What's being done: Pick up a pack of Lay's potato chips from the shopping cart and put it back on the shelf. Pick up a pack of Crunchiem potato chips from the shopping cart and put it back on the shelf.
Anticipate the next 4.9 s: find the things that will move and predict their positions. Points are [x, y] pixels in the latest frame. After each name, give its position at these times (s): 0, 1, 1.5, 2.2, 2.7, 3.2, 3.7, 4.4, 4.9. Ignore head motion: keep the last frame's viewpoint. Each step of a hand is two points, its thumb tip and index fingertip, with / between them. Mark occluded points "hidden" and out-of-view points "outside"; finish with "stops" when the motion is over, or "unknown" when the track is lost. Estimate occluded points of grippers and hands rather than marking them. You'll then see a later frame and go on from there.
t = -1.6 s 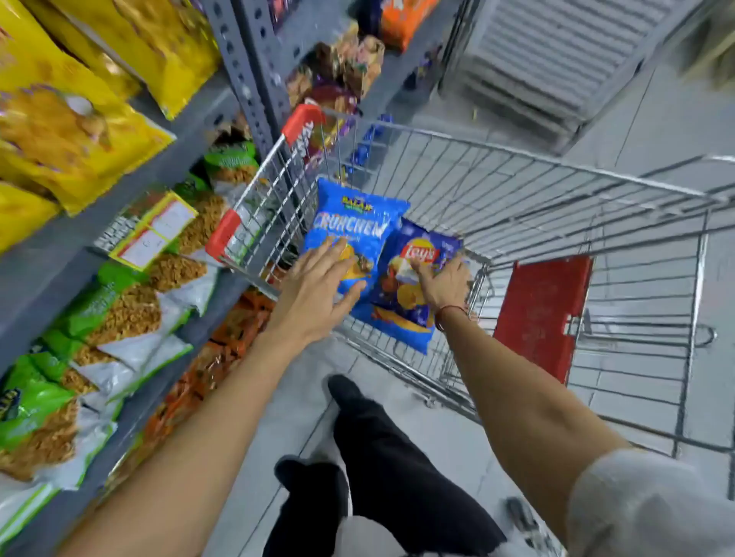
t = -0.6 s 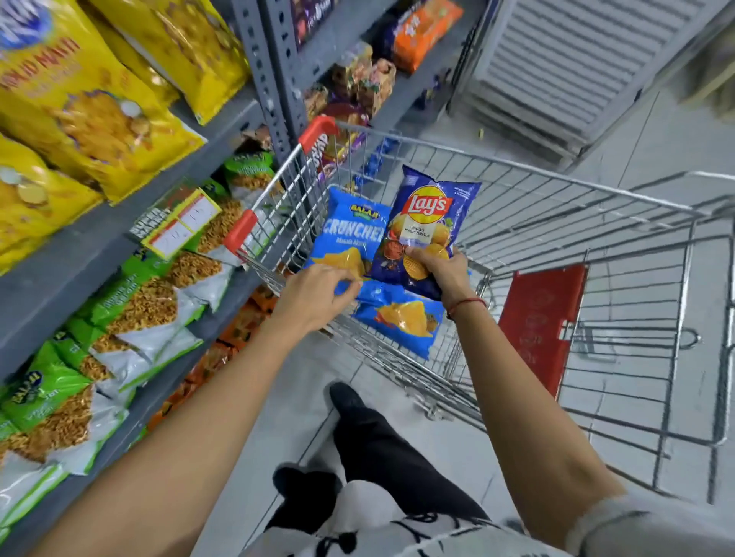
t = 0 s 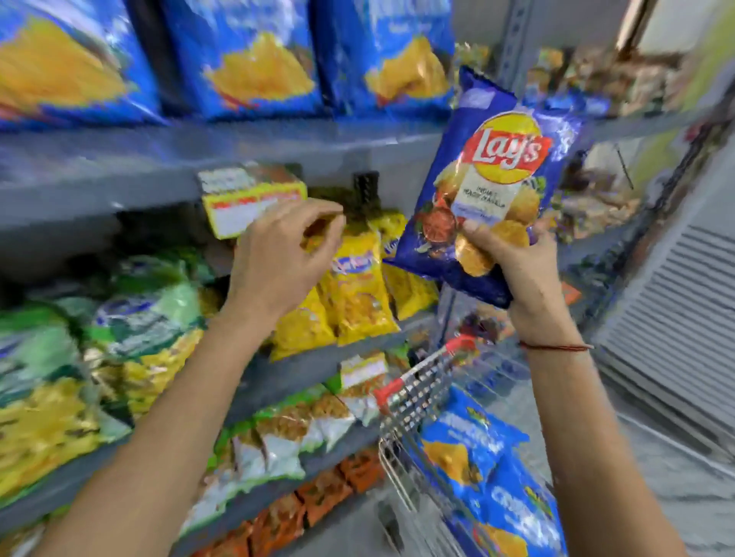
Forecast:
dark blue Lay's chips pack: [485, 189] outside outside hidden hidden hidden hidden hidden hidden
blue Balaji Crunchem chips pack: [465, 442] [465, 442] [465, 442] [465, 442] [465, 442] [464, 443] [477, 426] [553, 193] outside
left hand: [338, 219]/[338, 211] outside outside [309, 241]/[310, 241] [457, 406]/[451, 391] [450, 423]/[429, 421] [466, 413]/[446, 420] [516, 199]/[505, 189] outside
right hand: [464, 228]/[478, 212] outside outside [372, 241]/[379, 237] [489, 426]/[499, 433] [473, 441]/[482, 449] [487, 429]/[499, 435] [566, 199]/[575, 190] outside

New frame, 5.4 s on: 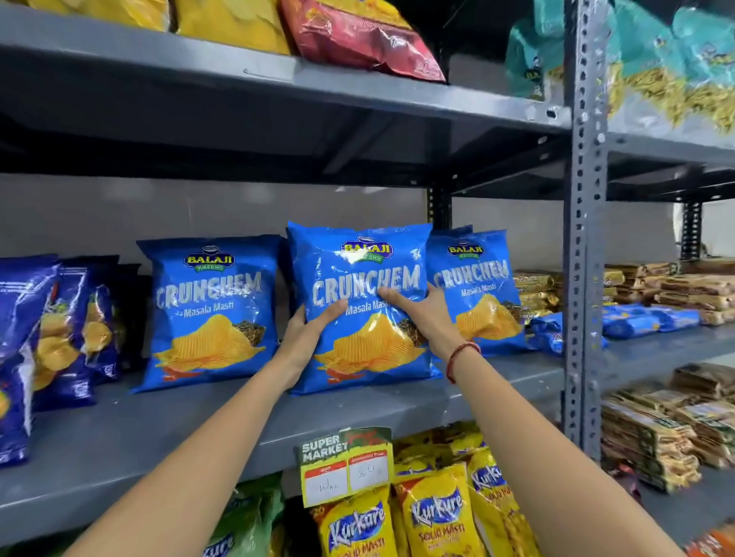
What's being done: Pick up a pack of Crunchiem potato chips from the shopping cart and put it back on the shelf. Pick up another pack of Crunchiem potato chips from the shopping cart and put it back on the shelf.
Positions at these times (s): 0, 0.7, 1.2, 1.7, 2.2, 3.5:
blue Balaji Crunchem chips pack: outside outside outside outside outside [505, 345]
left hand: [347, 303]/[339, 294] [462, 389]/[437, 357] outside outside outside [484, 411]/[441, 337]
right hand: [378, 291]/[396, 284] [509, 387]/[520, 380] outside outside outside [531, 382]/[535, 371]

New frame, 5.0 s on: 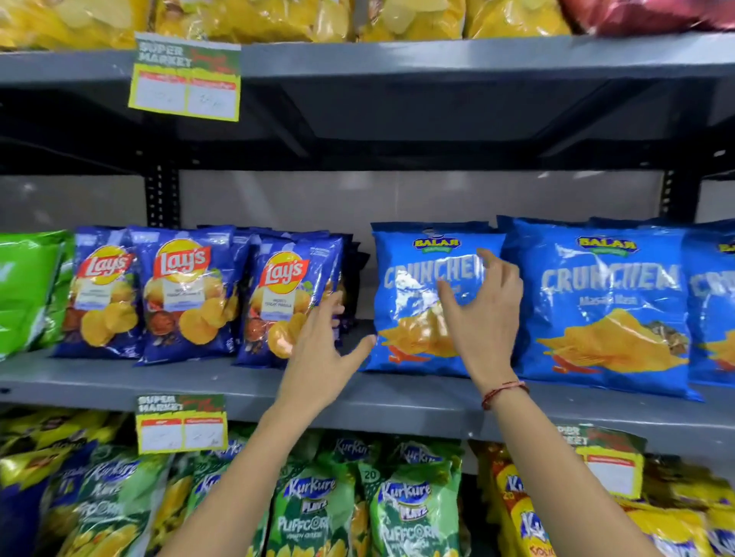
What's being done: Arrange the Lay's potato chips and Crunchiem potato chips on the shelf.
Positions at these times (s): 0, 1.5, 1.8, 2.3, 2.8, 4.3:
blue Balaji Crunchem chips pack: [605, 308] [605, 308] [605, 308] [605, 308] [605, 308] [588, 297]
left hand: [374, 337]/[341, 291] [247, 372]/[245, 379] [277, 341]/[272, 348] [413, 299]/[375, 290] [424, 310]/[398, 278] [597, 312]/[528, 280]
right hand: [442, 280]/[478, 252] [286, 317]/[326, 294] [400, 265]/[421, 253] [452, 291]/[478, 293] [443, 303]/[470, 273] [628, 287]/[640, 282]

